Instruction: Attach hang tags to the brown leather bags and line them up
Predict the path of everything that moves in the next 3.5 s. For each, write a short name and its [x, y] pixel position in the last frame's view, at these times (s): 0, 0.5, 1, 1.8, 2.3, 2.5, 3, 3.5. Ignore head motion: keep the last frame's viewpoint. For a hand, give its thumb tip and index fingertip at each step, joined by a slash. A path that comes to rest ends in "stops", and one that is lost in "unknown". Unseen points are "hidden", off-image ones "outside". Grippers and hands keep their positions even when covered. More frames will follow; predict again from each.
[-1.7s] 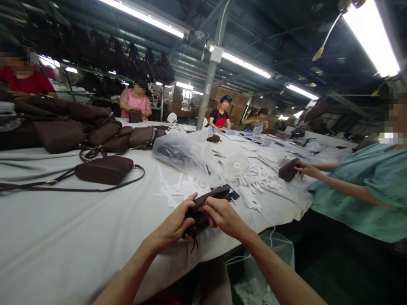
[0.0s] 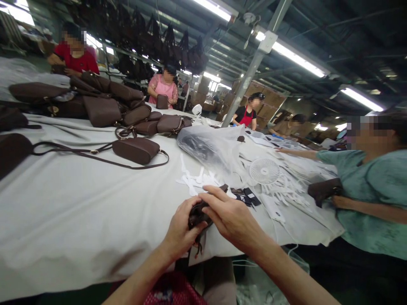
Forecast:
brown leather bag: [200, 215] [202, 216] [204, 210] [208, 207] [207, 212] [205, 202] [202, 216] [197, 217]
black hang tag: hidden hidden hidden hidden hidden [175, 256] [165, 259] hidden
left hand: [205, 222]/[202, 201] [204, 223]/[204, 210] [201, 219]/[203, 202] [205, 220]/[206, 202] [205, 223]/[206, 203] [198, 220]/[203, 201] [188, 219]/[194, 205] [193, 218]/[196, 204]
right hand: [207, 208]/[199, 203] [198, 215]/[202, 219] [205, 199]/[210, 205] [210, 207]/[208, 208] [206, 209]/[210, 209] [199, 213]/[204, 213] [188, 208]/[190, 209] [195, 211]/[190, 216]

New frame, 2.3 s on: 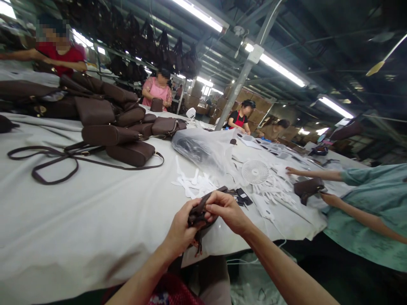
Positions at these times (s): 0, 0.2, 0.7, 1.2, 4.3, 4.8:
brown leather bag: [203, 212] [202, 201] [199, 216] [195, 216] [317, 164] [317, 164]
brown leather bag: [107, 136] [107, 136] [107, 136] [107, 136] [195, 192] [206, 198]
black hang tag: hidden [176, 253] [166, 257] hidden hidden hidden
left hand: [203, 221]/[203, 203] [196, 218]/[201, 200] [186, 218]/[192, 205] [192, 216]/[194, 203] [192, 227]/[208, 216] [189, 221]/[204, 208]
right hand: [204, 207]/[207, 207] [198, 211]/[202, 211] [187, 207]/[189, 208] [194, 210]/[189, 214] [237, 193]/[210, 188] [236, 174]/[225, 167]

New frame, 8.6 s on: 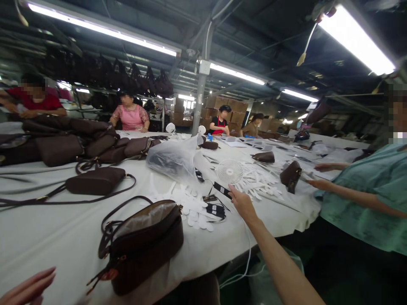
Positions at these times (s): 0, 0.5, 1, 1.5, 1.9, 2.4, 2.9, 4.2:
black hang tag: [223, 190] [198, 244] [146, 284] outside outside [123, 221] hidden hidden
right hand: [230, 193]/[226, 186] [222, 248]/[213, 232] outside/[156, 298] outside outside [118, 212]/[121, 211] [111, 235]/[119, 241] [117, 232]/[124, 237]

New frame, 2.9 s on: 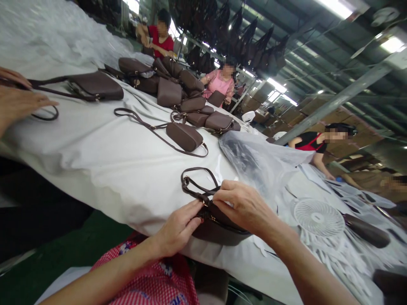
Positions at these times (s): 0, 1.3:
left hand: [201, 220]/[209, 201] [204, 206]/[213, 203]

